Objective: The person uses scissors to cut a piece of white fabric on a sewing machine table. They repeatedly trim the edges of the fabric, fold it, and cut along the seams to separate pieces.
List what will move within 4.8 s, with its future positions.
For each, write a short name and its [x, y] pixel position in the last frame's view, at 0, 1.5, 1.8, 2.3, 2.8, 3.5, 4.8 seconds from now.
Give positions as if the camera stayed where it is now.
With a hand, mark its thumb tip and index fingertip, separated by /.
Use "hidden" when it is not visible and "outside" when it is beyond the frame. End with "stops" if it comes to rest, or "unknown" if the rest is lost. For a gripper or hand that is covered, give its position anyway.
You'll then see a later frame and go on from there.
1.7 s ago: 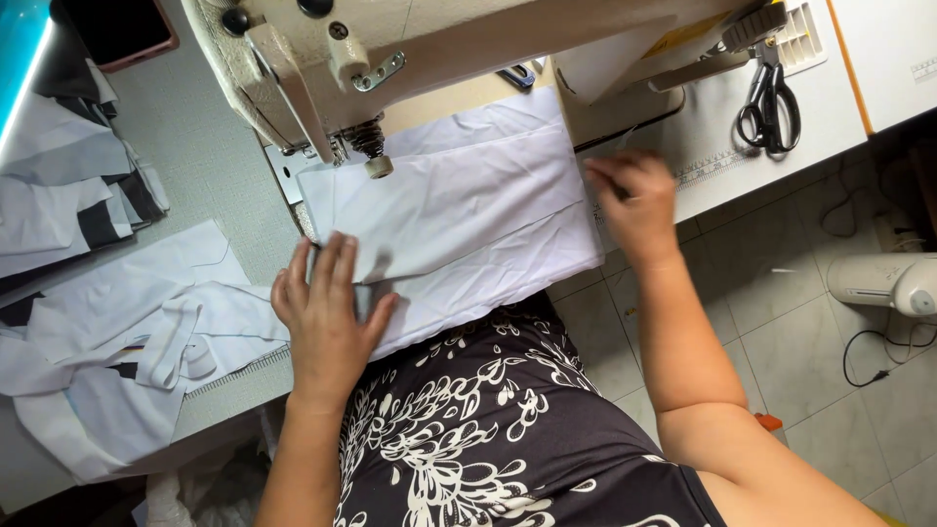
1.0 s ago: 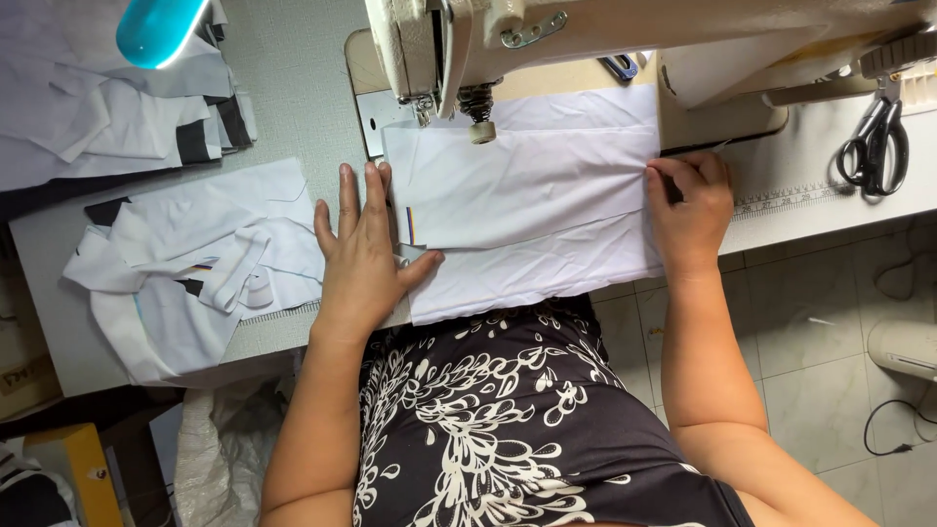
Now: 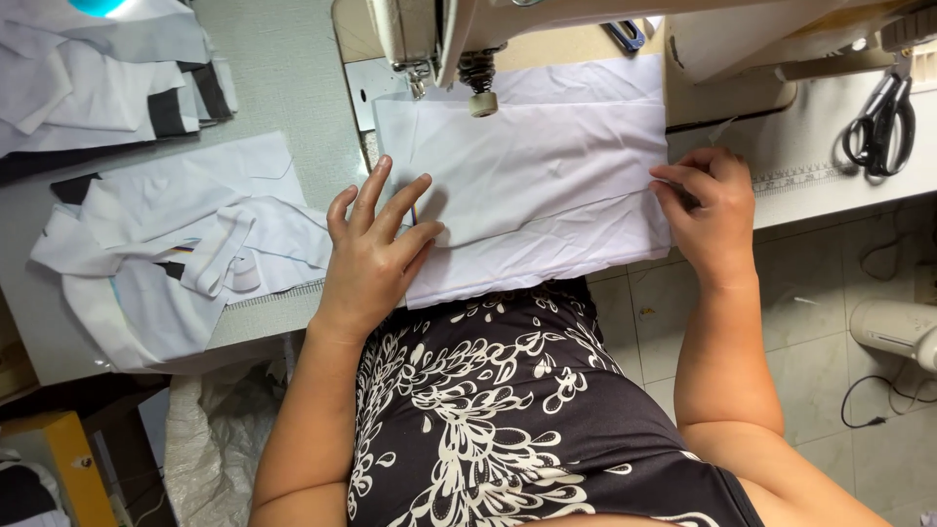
wide tapered white fabric panel: [520, 168] [520, 167] [520, 167] [521, 177] [518, 185] stops
left hand: [435, 234]/[435, 232] [438, 238]/[436, 235] [436, 237]/[435, 235] [434, 253]/[435, 250] [432, 259]/[432, 256] [433, 257]/[433, 256] [429, 216]/[402, 158]
right hand: [659, 178]/[658, 170] [669, 180]/[669, 174] [670, 179]/[670, 176] [675, 191]/[675, 187] [672, 194]/[669, 183] [654, 192]/[657, 186] [606, 169]/[604, 164]

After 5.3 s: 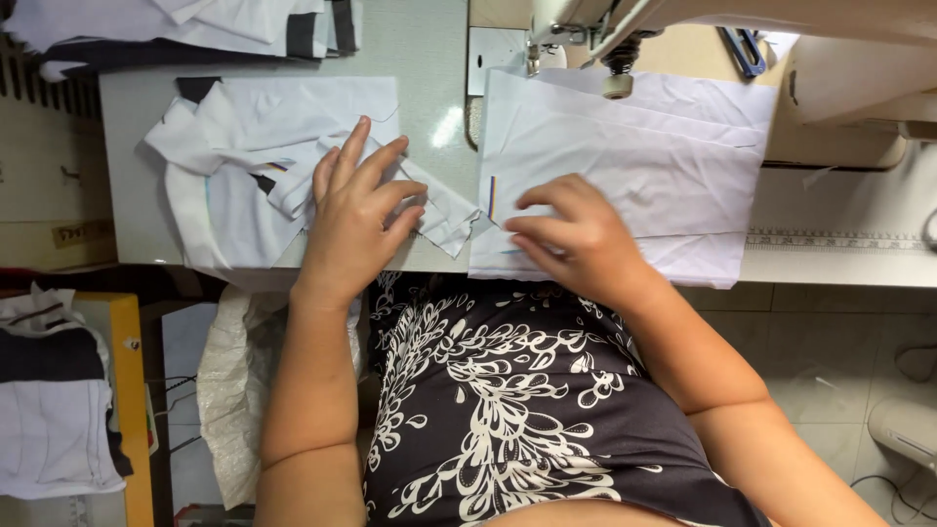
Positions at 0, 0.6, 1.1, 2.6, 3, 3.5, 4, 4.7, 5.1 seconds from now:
black tailor's scissors: [931, 228] [931, 228] [931, 228] [931, 228] [931, 228] outside [814, 365] [584, 264] [563, 249]
narrow tapered white fabric piece: [432, 208] [381, 224] [527, 178] [648, 187] [648, 180] [634, 177] [627, 179] [628, 177] [614, 173]
long white fabric offcut: [220, 168] [220, 168] [302, 208] [269, 143] stops
left hand: [423, 207]/[422, 192] [394, 185]/[401, 150] [298, 174]/[319, 134] [522, 167]/[531, 162] [517, 164]/[516, 157] [516, 170]/[513, 164] [527, 158]/[522, 164] [526, 149]/[516, 156] [515, 146]/[511, 162]
right hand: [514, 228]/[509, 227] [444, 216]/[443, 217] [752, 178]/[751, 182] [787, 186]/[783, 186] [854, 190]/[857, 185] outside [833, 438]/[820, 393] [662, 313]/[587, 310] [607, 289]/[562, 289]

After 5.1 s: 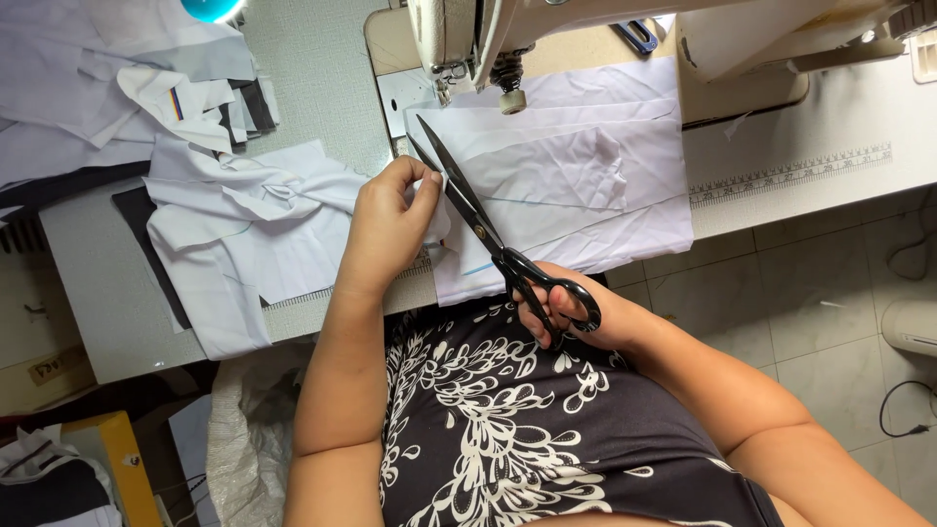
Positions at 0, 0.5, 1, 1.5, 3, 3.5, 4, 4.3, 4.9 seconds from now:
black tailor's scissors: [507, 258] [549, 271] outside [913, 103] [933, 108] [933, 108] [933, 108] [933, 108] [898, 123]
narrow tapered white fabric piece: [545, 171] [539, 172] [539, 172] [539, 172] [584, 111] [592, 105] [592, 104] [594, 103] [598, 98]
long white fabric offcut: [212, 234] [212, 234] [212, 234] [212, 234] [212, 234] [212, 234] [212, 234] [212, 234] [229, 204]
left hand: [433, 177]/[435, 191] [353, 173]/[341, 155] [452, 180]/[451, 165] [451, 173]/[451, 167] [512, 109]/[511, 99] [503, 107]/[503, 101] [504, 100]/[502, 104] [500, 99]/[499, 103] [296, 199]/[300, 180]
right hand: [552, 286]/[518, 295] [598, 335]/[593, 316] outside [878, 142]/[918, 135] [675, 68]/[678, 69] [710, 67]/[711, 63] [677, 109]/[685, 108] [678, 108]/[686, 105] [897, 136]/[905, 158]

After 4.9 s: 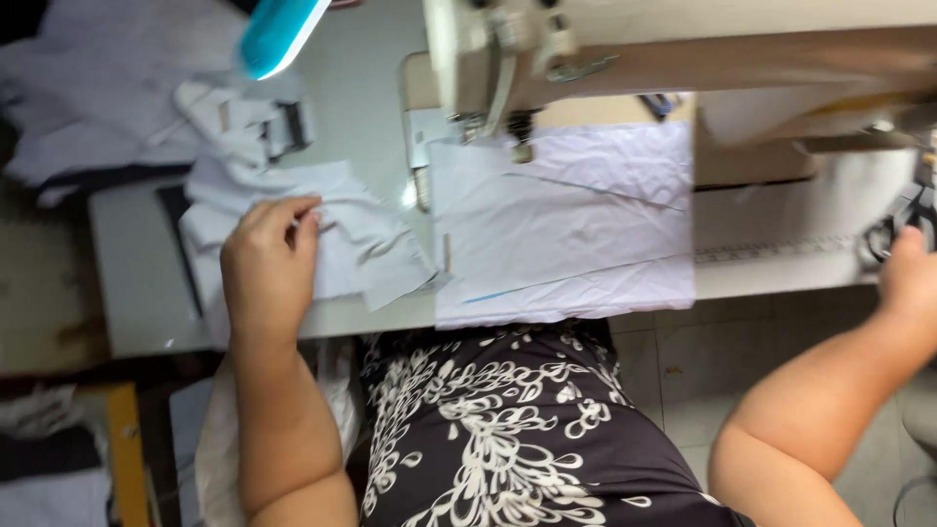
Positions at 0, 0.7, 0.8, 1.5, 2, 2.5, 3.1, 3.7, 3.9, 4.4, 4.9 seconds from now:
black tailor's scissors: [911, 212] [809, 352] [809, 352] [809, 352] [809, 352] [809, 352] [809, 352] [809, 352] [809, 352] [809, 352] outside
white fabric piece printed LONGSLEEVE: hidden [398, 240] [405, 244] [648, 195] [590, 233] [614, 243] [587, 272] [606, 262] stops
long white fabric offcut: [256, 212] [232, 236] [231, 236] [99, 209] [195, 226] stops
left hand: [314, 220]/[321, 203] [398, 268]/[392, 269] [384, 269]/[381, 267] [73, 160]/[22, 81] [460, 262]/[456, 191] [547, 259]/[556, 219] [493, 270]/[492, 258] [533, 260]/[535, 237] [542, 245]/[539, 239] stops
right hand: [910, 225]/[919, 246] [391, 313]/[393, 255] [395, 285]/[391, 260] [742, 201]/[705, 202] [631, 225]/[629, 260] [642, 244]/[630, 247] [658, 243]/[648, 253] [677, 238]/[681, 228] [690, 247]/[698, 225] [879, 222]/[883, 208] [909, 211]/outside

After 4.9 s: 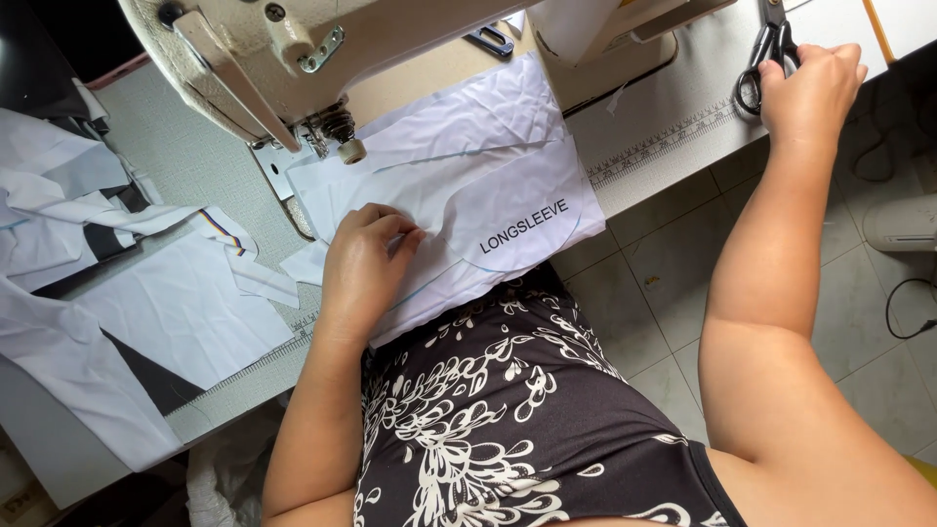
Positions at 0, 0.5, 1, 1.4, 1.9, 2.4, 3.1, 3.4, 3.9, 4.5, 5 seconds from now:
black tailor's scissors: [772, 51] [791, 94] [573, 309] [525, 305] [503, 292] [523, 278] [807, 82] [772, 48] [748, 84] stops
white fabric piece printed LONGSLEEVE: [515, 220] [512, 220] [509, 219] [508, 217] [510, 219] [505, 225] [505, 225] [505, 225] [499, 226] [508, 195] [519, 210]
small white fabric piece: [305, 263] [305, 263] [305, 263] [305, 263] [305, 263] [372, 245] [317, 248] stops
left hand: [416, 234]/[416, 233] [392, 233]/[397, 219] [400, 228]/[397, 213] [398, 224]/[381, 200] [413, 234]/[397, 215] [354, 235]/[343, 217] [444, 221]/[437, 201] [446, 214]/[440, 206] [446, 218]/[454, 205] [484, 244]/[474, 210] [472, 227]/[462, 181]
right hand: [768, 61]/[798, 51] [787, 135]/[789, 140] [674, 364]/[608, 350] [597, 329]/[553, 342] [556, 315]/[519, 318] [578, 330]/[568, 310] [772, 115]/[810, 115] [746, 80]/[789, 68] [659, 134]/[673, 96] [547, 180]/[552, 159] [568, 200]/[563, 169]

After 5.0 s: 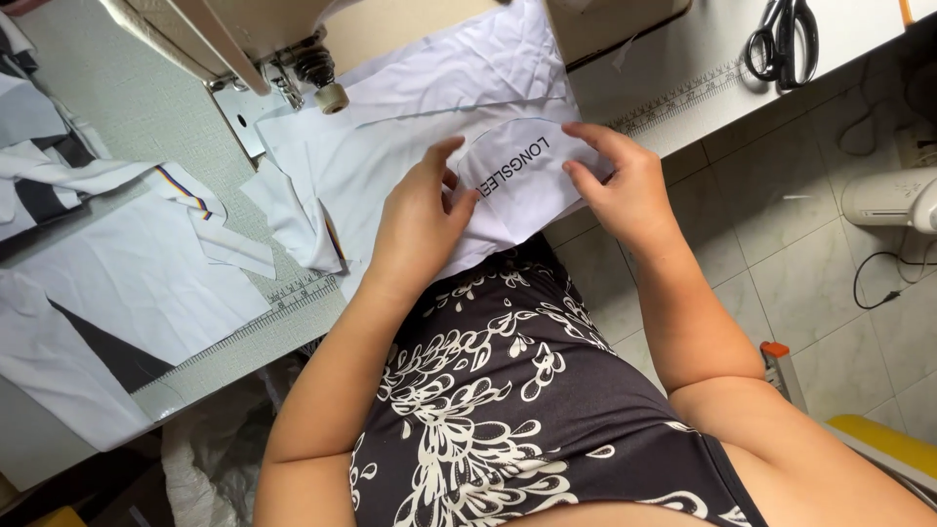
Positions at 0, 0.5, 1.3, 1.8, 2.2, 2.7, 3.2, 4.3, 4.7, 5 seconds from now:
white fabric piece printed LONGSLEEVE: [515, 176] [514, 168] [514, 169] [515, 173] [512, 174] [497, 180] [357, 242] stops
small white fabric piece: [293, 214] [293, 214] [293, 214] [293, 214] [293, 214] [293, 214] [280, 220] [419, 222] [437, 249] [444, 261]
left hand: [465, 194]/[455, 141] [481, 206]/[491, 174] [474, 246]/[492, 240] [467, 253]/[481, 247] [468, 257]/[478, 249] [450, 264]/[453, 253] [311, 262]/[298, 257] [341, 255]/[332, 212] [378, 279]/[371, 238] [453, 278]/[413, 239]
right hand: [570, 165]/[566, 131] [589, 175]/[583, 146] [590, 176]/[590, 137] [588, 179]/[590, 136] [585, 180]/[590, 137] [564, 163]/[565, 131] [334, 248]/[303, 230] [468, 171]/[485, 140] [495, 217]/[480, 186] [439, 259]/[418, 222]

